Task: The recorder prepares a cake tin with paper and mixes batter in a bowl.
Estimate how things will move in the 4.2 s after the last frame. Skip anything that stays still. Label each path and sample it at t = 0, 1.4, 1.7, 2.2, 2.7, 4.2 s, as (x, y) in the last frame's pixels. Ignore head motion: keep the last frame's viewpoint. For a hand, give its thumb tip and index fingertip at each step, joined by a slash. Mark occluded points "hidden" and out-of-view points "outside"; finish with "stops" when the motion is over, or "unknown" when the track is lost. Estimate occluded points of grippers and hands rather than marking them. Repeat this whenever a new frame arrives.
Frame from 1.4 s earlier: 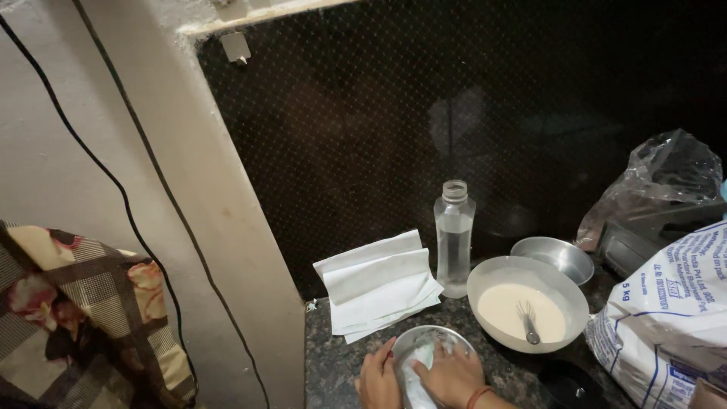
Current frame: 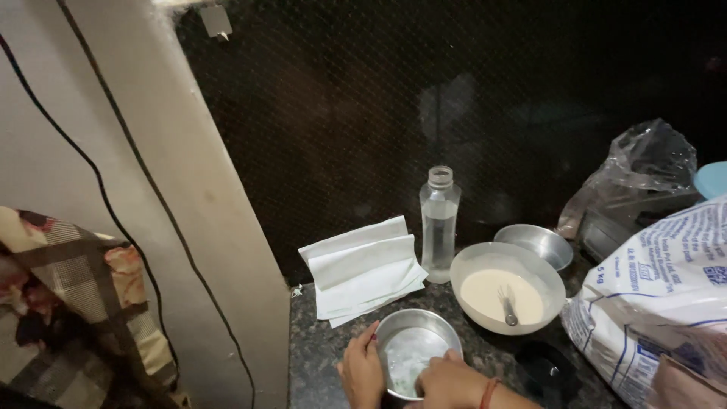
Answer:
right hand: (411, 406)/(444, 396) (408, 382)/(405, 365) (411, 384)/(408, 361) (428, 370)/(416, 360) (412, 358)/(407, 353) (404, 379)/(401, 346)

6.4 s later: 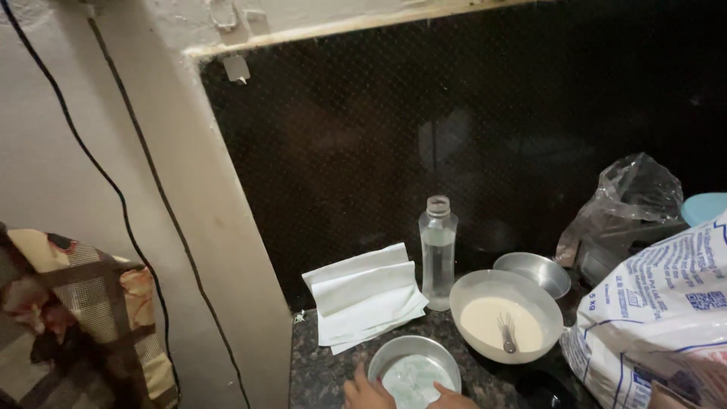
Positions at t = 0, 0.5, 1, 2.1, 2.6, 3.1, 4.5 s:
round metal cake tin: (415, 376) (415, 377) (415, 378) (420, 375) (412, 374) (416, 376) (417, 391)

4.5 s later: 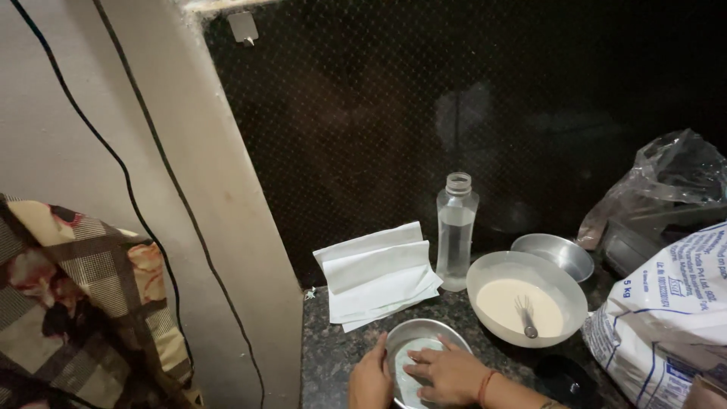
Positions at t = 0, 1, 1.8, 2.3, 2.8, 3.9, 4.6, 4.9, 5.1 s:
round metal cake tin: (428, 362) (429, 367) (429, 363) (429, 367) (424, 353) (436, 346) hidden hidden hidden
translucent plastic batter bowl: (526, 299) (526, 299) (526, 299) (526, 299) (526, 299) (526, 299) (528, 318) (515, 307) (508, 316)
small steel whisk: (527, 319) (527, 319) (527, 319) (527, 319) (527, 319) (548, 328) (540, 320) (580, 310) (525, 300)
left hand: (385, 356)/(384, 333) (386, 359)/(384, 333) (385, 356)/(384, 332) (384, 368)/(381, 343) (382, 349)/(377, 331) (417, 323)/(400, 309) (479, 307)/(471, 299) (452, 286)/(448, 302) (435, 286)/(432, 305)
right hand: (421, 396)/(407, 370) (453, 395)/(410, 359) (485, 397)/(476, 373) unknown

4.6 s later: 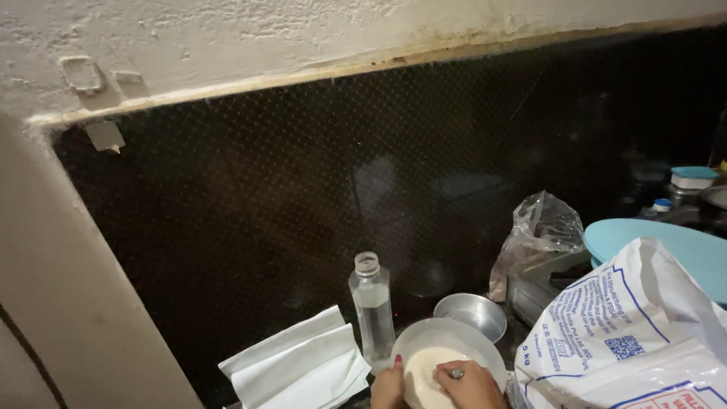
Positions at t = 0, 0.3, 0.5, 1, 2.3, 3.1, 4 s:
translucent plastic batter bowl: (446, 367) (425, 363) (411, 378) outside outside outside outside
small steel whisk: (444, 374) (466, 360) (410, 363) (378, 369) (367, 356) outside outside
left hand: (407, 364)/(400, 356) (372, 351)/(373, 368) (350, 358)/(353, 378) (288, 384)/(294, 401) outside outside outside
right hand: (440, 371)/(444, 371) (461, 357)/(465, 359) (413, 357)/(412, 356) (387, 376)/(377, 362) (380, 356)/(378, 351) outside outside

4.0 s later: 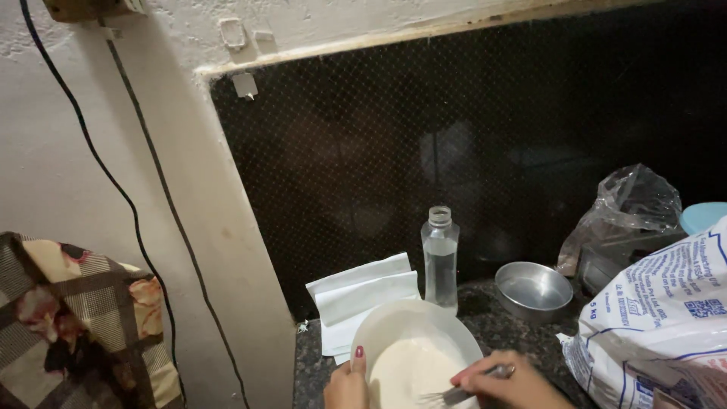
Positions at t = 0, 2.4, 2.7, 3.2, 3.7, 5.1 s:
translucent plastic batter bowl: (417, 362) (387, 371) (406, 371) (413, 367) (414, 369) (407, 365)
small steel whisk: (457, 393) (436, 354) stops
black measuring cup: hidden hidden (511, 297) (421, 303) (396, 288) hidden
left hand: (359, 347)/(358, 361) (336, 368)/(339, 381) (355, 363)/(346, 384) (358, 355)/(354, 380) (359, 357)/(357, 380) (347, 363)/(343, 383)

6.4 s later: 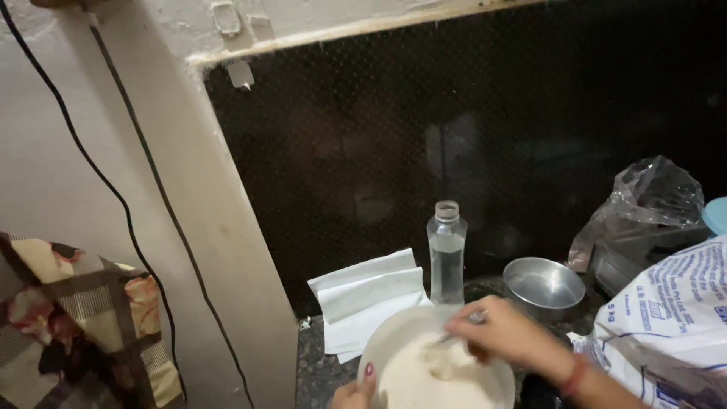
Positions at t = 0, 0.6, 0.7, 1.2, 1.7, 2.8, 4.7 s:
translucent plastic batter bowl: (435, 368) (411, 361) (410, 362) (419, 361) (408, 358) (412, 363) hidden
small steel whisk: (449, 339) (451, 339) (467, 379) (446, 312) (446, 386) (469, 375) (458, 363)
left hand: (367, 367)/(368, 380) (350, 360)/(350, 375) (349, 359)/(350, 373) (358, 360)/(357, 373) (351, 358)/(354, 367) (354, 361)/(351, 377) unknown
right hand: (452, 342)/(456, 359) (467, 343)/(456, 339) (470, 368)/(460, 369) (485, 300)/(460, 304) (463, 362)/(454, 362) (464, 354)/(463, 361) (460, 360)/(457, 356)

